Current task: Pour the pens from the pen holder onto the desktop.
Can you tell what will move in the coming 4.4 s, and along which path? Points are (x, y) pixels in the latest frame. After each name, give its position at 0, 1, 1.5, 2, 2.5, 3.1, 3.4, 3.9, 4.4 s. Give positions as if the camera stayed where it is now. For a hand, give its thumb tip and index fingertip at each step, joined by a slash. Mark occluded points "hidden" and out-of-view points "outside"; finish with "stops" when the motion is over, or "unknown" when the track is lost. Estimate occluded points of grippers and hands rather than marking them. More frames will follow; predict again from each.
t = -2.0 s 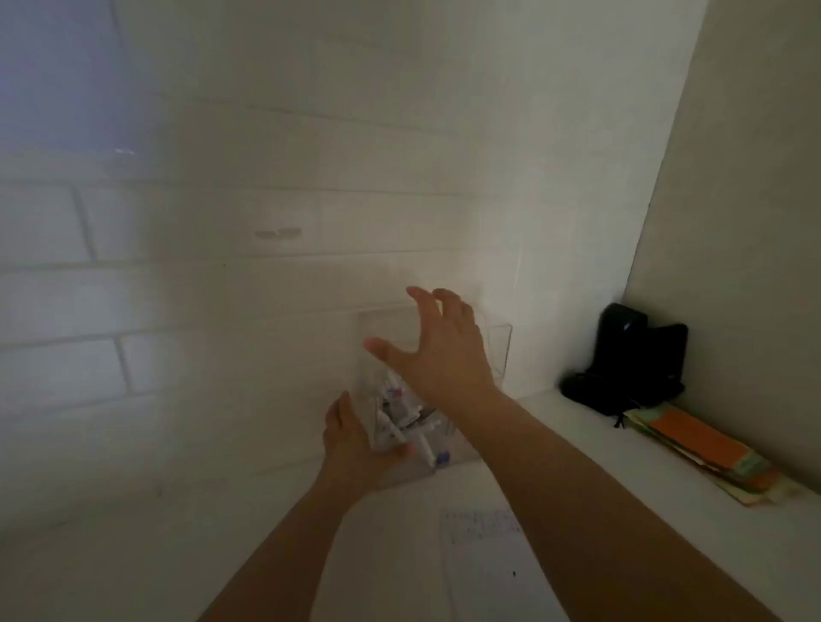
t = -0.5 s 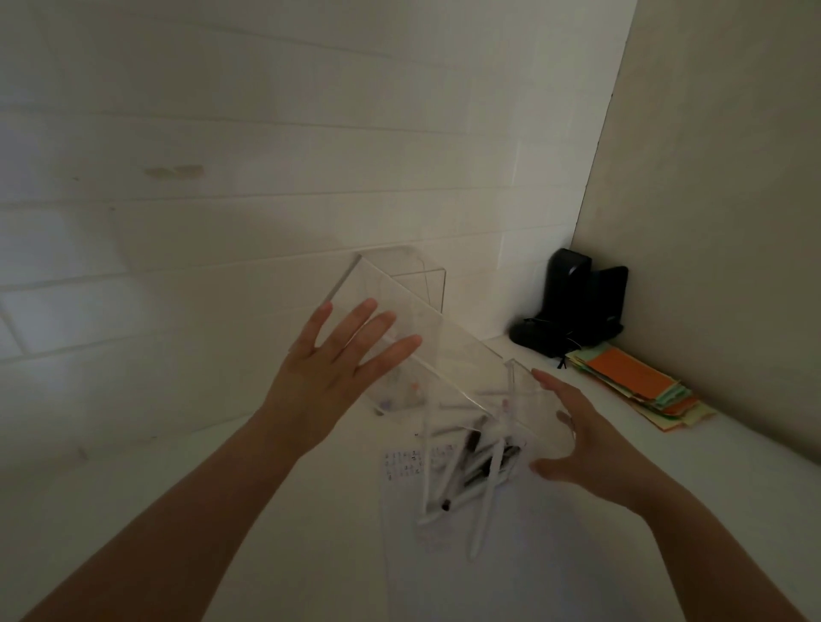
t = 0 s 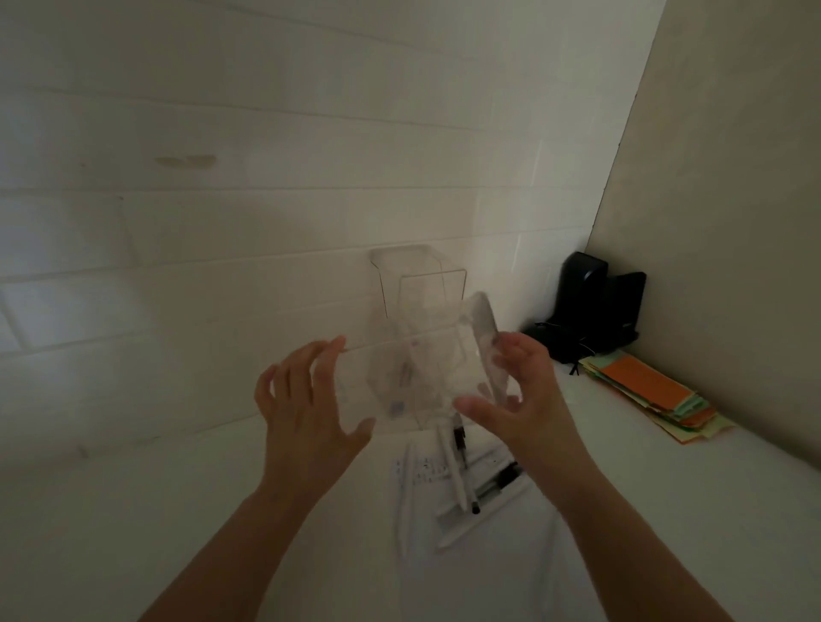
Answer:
clear plastic pen holder: (417, 372) (361, 354) stops
clear plastic pen holder with knob: (421, 308) (419, 317) (485, 320) (527, 393) (526, 421) (534, 342) (579, 348) (501, 326) (451, 314)
left hand: (371, 415)/(332, 340) (344, 390)/(301, 366) (456, 432)/(411, 355) (424, 437)/(414, 353) (435, 356)/(476, 330) (468, 255)/(546, 245) (466, 347)/(508, 284) (487, 398)/(431, 335) (458, 392)/(414, 340)
right hand: (457, 406)/(492, 333) (380, 331)/(465, 266) (475, 326)/(547, 294) (617, 392)/(603, 388) (656, 523)/(628, 413) (619, 482)/(616, 397) (624, 383)/(615, 355) (552, 343)/(576, 316) (441, 328)/(509, 268)

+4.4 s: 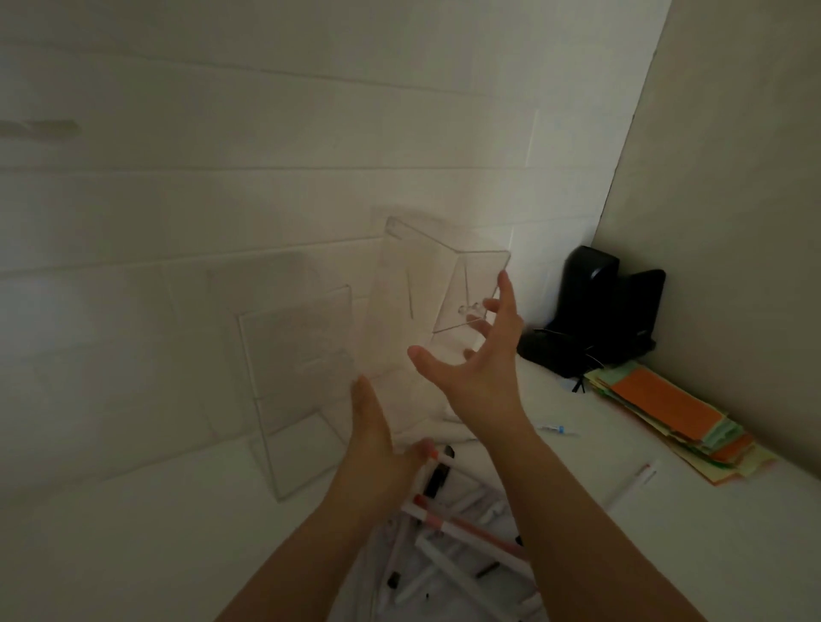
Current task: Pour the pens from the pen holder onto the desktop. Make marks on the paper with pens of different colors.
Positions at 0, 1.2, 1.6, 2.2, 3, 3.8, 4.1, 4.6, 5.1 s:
clear plastic pen holder with knob: (423, 327) (387, 352) stops
white click pen with orange label: (631, 485) (631, 485) (631, 485) (631, 485) (631, 485) (647, 482) (540, 556) (475, 588) (548, 562)
left hand: (431, 428)/(377, 360) (362, 454)/(385, 419) outside/(451, 532) (439, 579)/(450, 494) (455, 557)/(408, 468) outside/(497, 577) (474, 561)/(504, 533) outside/(497, 608) (460, 579)/(476, 523)
right hand: (407, 348)/(494, 269) (435, 451)/(431, 451) (595, 615)/(581, 520) (483, 608)/(482, 487) (544, 514)/(568, 467) (680, 475)/(675, 470) (598, 483)/(569, 493) (518, 525)/(523, 468) (503, 535)/(495, 547)

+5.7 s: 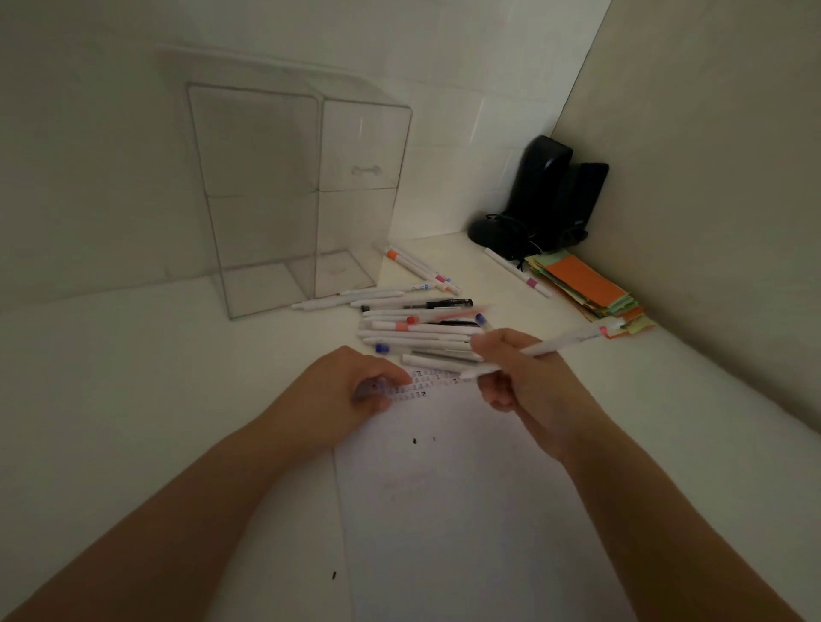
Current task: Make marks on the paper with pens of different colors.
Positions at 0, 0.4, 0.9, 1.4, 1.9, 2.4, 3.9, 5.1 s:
white click pen with orange label: (545, 349) (517, 365) (502, 356) (500, 355) (500, 354) (483, 399) (257, 375) (257, 375)
white marker with dark blue band: hidden hidden hidden hidden hidden hidden (472, 337) (506, 362)
left hand: (391, 391)/(415, 368) (410, 405)/(418, 377) (415, 410)/(423, 368) (410, 406)/(419, 365) (410, 405)/(419, 365) (447, 395)/(448, 360) (442, 387)/(439, 352) (400, 391)/(408, 378)
right hand: (469, 342)/(470, 364) (439, 364)/(458, 374) (436, 365)/(456, 377) (434, 369)/(454, 374) (434, 370)/(459, 377) (446, 340)/(443, 364) (481, 328)/(456, 327) (442, 362)/(458, 367)

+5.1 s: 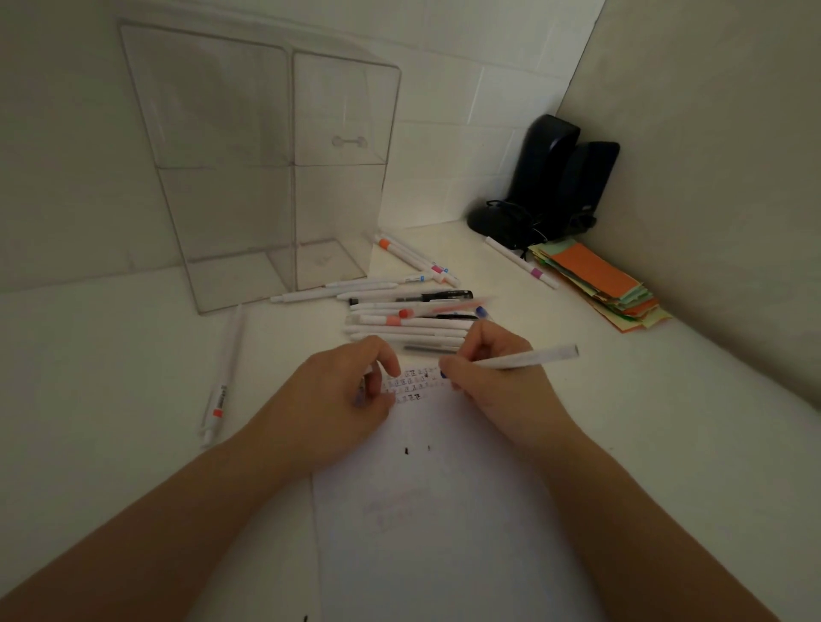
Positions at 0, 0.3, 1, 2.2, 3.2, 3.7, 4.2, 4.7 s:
white marker with dark blue band: (513, 360) (511, 355) (509, 356) (469, 373) outside hidden outside hidden
left hand: (390, 393)/(399, 379) (392, 398)/(400, 373) (392, 398)/(403, 373) (417, 387)/(416, 381) (446, 395)/(433, 421) outside outside (503, 461)/(488, 444)
right hand: (438, 360)/(457, 365) (444, 361)/(463, 373) (443, 366)/(463, 377) (460, 343)/(446, 378) outside outside outside (610, 488)/(588, 492)

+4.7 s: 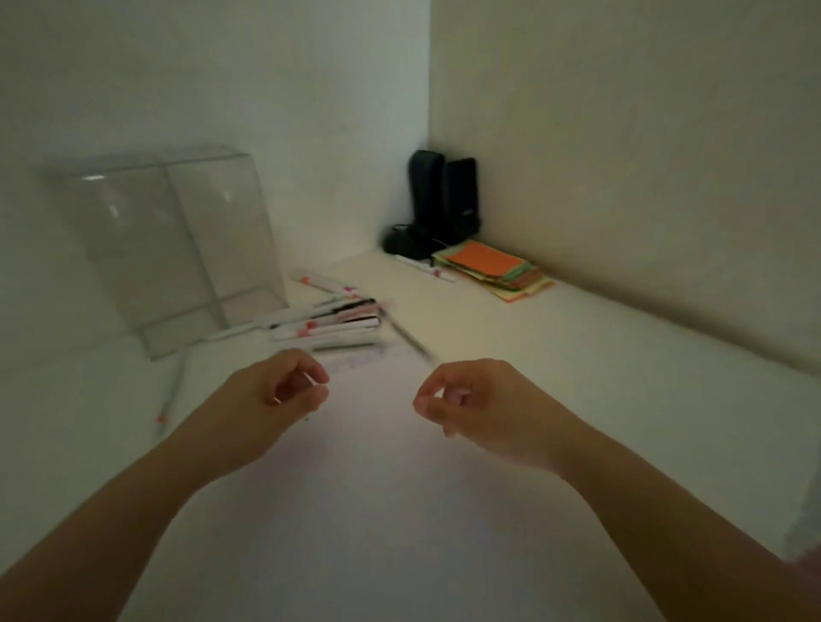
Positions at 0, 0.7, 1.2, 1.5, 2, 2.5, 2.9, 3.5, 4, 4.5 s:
clear gel pen with blue end: (333, 345) (341, 346) (347, 347) (351, 347) (352, 344) (396, 329) (393, 339) (385, 342) (383, 344) (346, 346)
left hand: (335, 391)/(331, 385) (307, 395)/(319, 374) (315, 400)/(312, 385) (315, 372)/(312, 362) (307, 369)/(304, 387) (287, 344)/(292, 353) (312, 392)/(320, 394) (319, 393)/(320, 393) (310, 385)/(318, 388) (307, 373)/(298, 362)
right hand: (409, 391)/(407, 402) (324, 357)/(323, 350) (342, 356)/(343, 359) (344, 343)/(339, 340) (308, 351)/(316, 361) (358, 326)/(345, 343) (343, 364)/(355, 370) (340, 370)/(354, 374) (341, 372)/(354, 375) (332, 317)/(320, 356)

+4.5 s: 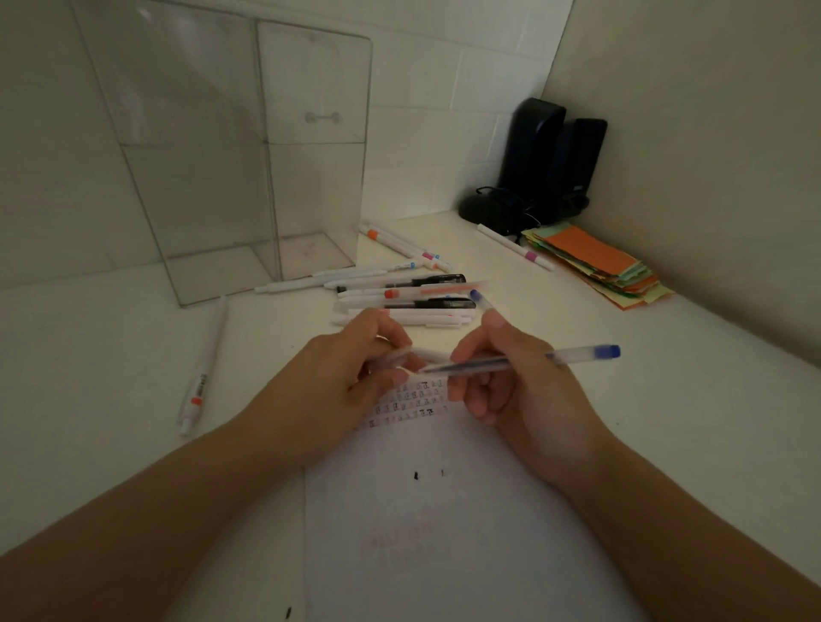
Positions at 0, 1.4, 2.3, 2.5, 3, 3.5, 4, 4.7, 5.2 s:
clear gel pen with blue end: (520, 360) (338, 285) (271, 338) stops
white click pen with black label: (430, 355) (430, 355) (473, 329) (477, 327) (464, 333) (558, 358) (556, 356) (538, 343) (538, 345)
left hand: (410, 371)/(409, 358) (329, 309)/(334, 322) (456, 417)/(478, 352) (456, 411)/(473, 365) (460, 431)/(460, 405) (428, 367)/(446, 338) (401, 384)/(426, 385) stops
right hand: (482, 306)/(458, 361) (480, 338)/(474, 320) (453, 347)/(426, 331) (471, 315)/(425, 342) (453, 332)/(426, 330) (506, 293)/(503, 330) (449, 371)/(479, 378) (446, 377)/(478, 386) (445, 381)/(479, 387)

